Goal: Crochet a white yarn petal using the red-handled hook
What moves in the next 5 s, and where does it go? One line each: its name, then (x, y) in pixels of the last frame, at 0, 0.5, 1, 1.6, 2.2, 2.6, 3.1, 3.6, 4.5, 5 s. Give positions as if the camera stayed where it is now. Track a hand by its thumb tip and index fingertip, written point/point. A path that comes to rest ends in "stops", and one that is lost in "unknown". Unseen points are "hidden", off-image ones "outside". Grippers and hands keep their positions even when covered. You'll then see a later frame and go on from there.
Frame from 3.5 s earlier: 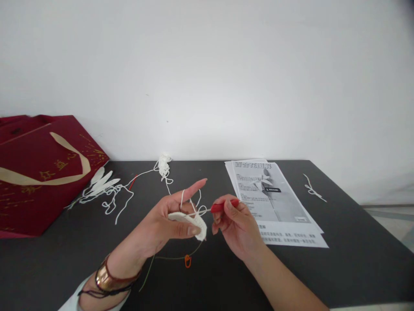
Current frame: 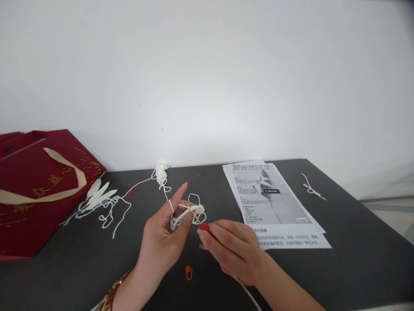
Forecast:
red-handled crochet hook: (207, 231) (208, 231) (208, 229) (205, 231) (241, 226) (234, 208) (224, 206) (211, 233) (239, 219) (240, 221)
white crocheted yarn petal: (190, 213) (194, 218) (195, 213) (193, 212) (196, 221) (197, 233) (198, 218) (198, 213) (189, 238) (189, 252)
left hand: (195, 209)/(184, 184) (196, 217)/(189, 183) (196, 213)/(181, 177) (196, 211)/(180, 177) (200, 223)/(195, 184) (200, 233)/(203, 213) (202, 218)/(196, 189) (198, 216)/(194, 186) (182, 242)/(203, 201) (182, 256)/(206, 216)
right hand: (208, 247)/(199, 237) (217, 251)/(200, 237) (217, 252)/(199, 237) (205, 244)/(197, 234) (226, 226)/(218, 223) (230, 201)/(224, 210) (222, 199)/(216, 203) (214, 241)/(200, 231) (232, 222)/(225, 219) (235, 222)/(229, 222)

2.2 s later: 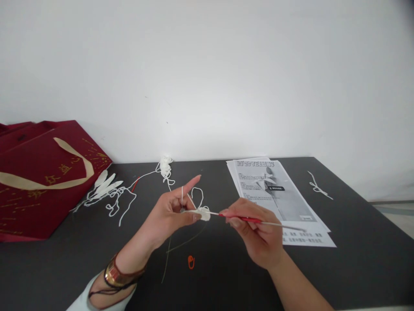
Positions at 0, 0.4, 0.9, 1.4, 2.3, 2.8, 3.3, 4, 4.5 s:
red-handled crochet hook: (245, 219) (238, 202) (227, 199) (214, 224) (242, 212) (243, 213) (227, 199) (221, 226) (233, 210)
white crocheted yarn petal: (199, 213) (200, 224) (200, 210) (201, 206) (192, 228) (191, 242) (199, 210) (199, 207) (191, 224)
left hand: (203, 214)/(199, 177) (202, 225)/(206, 206) (205, 210)/(200, 182) (201, 208)/(198, 179) (185, 231)/(206, 194) (184, 245)/(209, 208) (200, 214)/(210, 191) (203, 210)/(199, 178) (183, 229)/(207, 191)
right hand: (229, 219)/(221, 215) (234, 195)/(228, 203) (226, 192)/(219, 197) (216, 233)/(203, 222) (235, 214)/(228, 211) (239, 215)/(232, 214) (225, 193)/(219, 196) (215, 223)/(206, 214) (230, 212)/(223, 210)

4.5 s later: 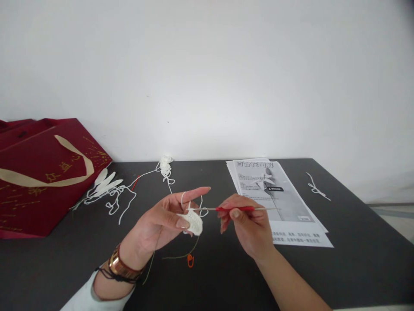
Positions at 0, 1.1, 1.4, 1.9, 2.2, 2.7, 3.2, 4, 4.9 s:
red-handled crochet hook: (234, 209) (246, 214) (246, 215) (238, 205) (225, 201) (225, 199) (223, 228) (229, 207) (239, 225)
white crocheted yarn petal: (192, 222) (192, 239) (189, 242) (195, 241) (200, 219) (201, 213) (199, 207) (197, 231) (195, 225)
left hand: (184, 227)/(208, 190) (180, 247)/(209, 205) (180, 247)/(211, 207) (190, 247)/(209, 210) (204, 222)/(210, 191) (205, 216)/(210, 191) (206, 210)/(202, 181) (200, 238)/(213, 202) (199, 228)/(199, 229)
right hand: (230, 210)/(224, 209) (239, 217)/(234, 216) (240, 219)/(234, 218) (236, 202)/(230, 206) (224, 195)/(217, 198) (224, 193)/(216, 197) (215, 220)/(206, 211) (229, 203)/(223, 209) (225, 227)/(217, 225)

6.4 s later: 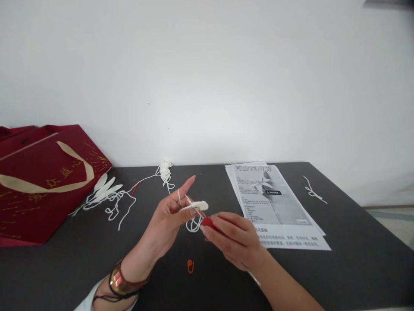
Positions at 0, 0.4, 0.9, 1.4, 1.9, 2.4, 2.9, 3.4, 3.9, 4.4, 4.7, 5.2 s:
red-handled crochet hook: (211, 225) (213, 224) (209, 225) (232, 225) (238, 206) (225, 202) (226, 202) (224, 209) (226, 222) (234, 213) (237, 214) (239, 221)
white crocheted yarn petal: (197, 206) (196, 204) (195, 203) (195, 206) (200, 227) (200, 210) (201, 208) (201, 206) (195, 216) (190, 220) (188, 229) (187, 235)
left hand: (198, 205)/(194, 176) (198, 205)/(188, 173) (198, 204)/(186, 174) (200, 209)/(200, 185) (201, 228)/(202, 229) (205, 213)/(205, 187) (202, 208)/(206, 189) (204, 204)/(194, 182) (196, 212)/(202, 186) (192, 218)/(200, 188) (191, 226)/(203, 194) (188, 234)/(207, 202)
right hand: (213, 239)/(204, 231) (221, 240)/(203, 228) (206, 236)/(198, 225) (221, 222)/(211, 216) (235, 199)/(228, 206) (224, 195)/(217, 199) (224, 194)/(217, 200) (218, 207)/(213, 203) (218, 221)/(210, 215) (227, 213)/(222, 211) (230, 216)/(225, 214) (230, 224)/(224, 224)

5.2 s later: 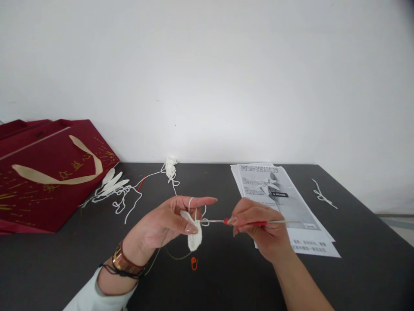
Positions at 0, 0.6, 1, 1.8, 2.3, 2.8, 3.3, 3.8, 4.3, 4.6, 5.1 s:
red-handled crochet hook: (248, 223) (250, 221) (233, 203) (225, 227) (236, 214) (245, 213) (237, 206) (231, 201) (229, 204) (232, 204) (230, 201)
white crocheted yarn petal: (193, 233) (192, 239) (202, 214) (202, 206) (198, 218) (193, 227) (197, 233) (207, 213) (210, 214) (212, 213) (214, 216)
left hand: (195, 232)/(214, 201) (194, 238)/(215, 212) (207, 215)/(211, 188) (209, 205)/(204, 181) (199, 216)/(209, 186) (194, 224)/(210, 191) (199, 234)/(211, 200) (214, 211)/(212, 186) (215, 209)/(209, 186) (216, 214)/(212, 186) (216, 217)/(212, 187)
right hand: (238, 225)/(233, 224) (243, 225)/(237, 223) (231, 197)/(226, 199) (220, 224)/(210, 213) (229, 214)/(224, 212) (240, 214)/(234, 213) (238, 199)/(232, 205) (231, 196)/(223, 198) (218, 207)/(217, 200) (221, 208)/(222, 204) (225, 201)/(221, 199)

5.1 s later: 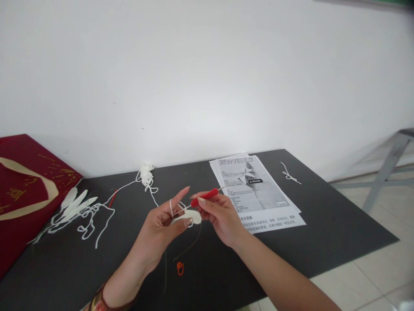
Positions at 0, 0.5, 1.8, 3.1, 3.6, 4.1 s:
white crocheted yarn petal: (190, 217) (185, 213) (185, 212) (184, 209) (185, 210) (183, 214)
left hand: (192, 217)/(187, 188) (190, 211)/(188, 191) (185, 207)/(179, 186) (185, 203)/(171, 181) (187, 205)/(174, 181) (188, 211)/(179, 183)
right hand: (198, 200)/(195, 198) (199, 200)/(196, 199) (189, 211)/(194, 205) (200, 196)/(196, 196) stops

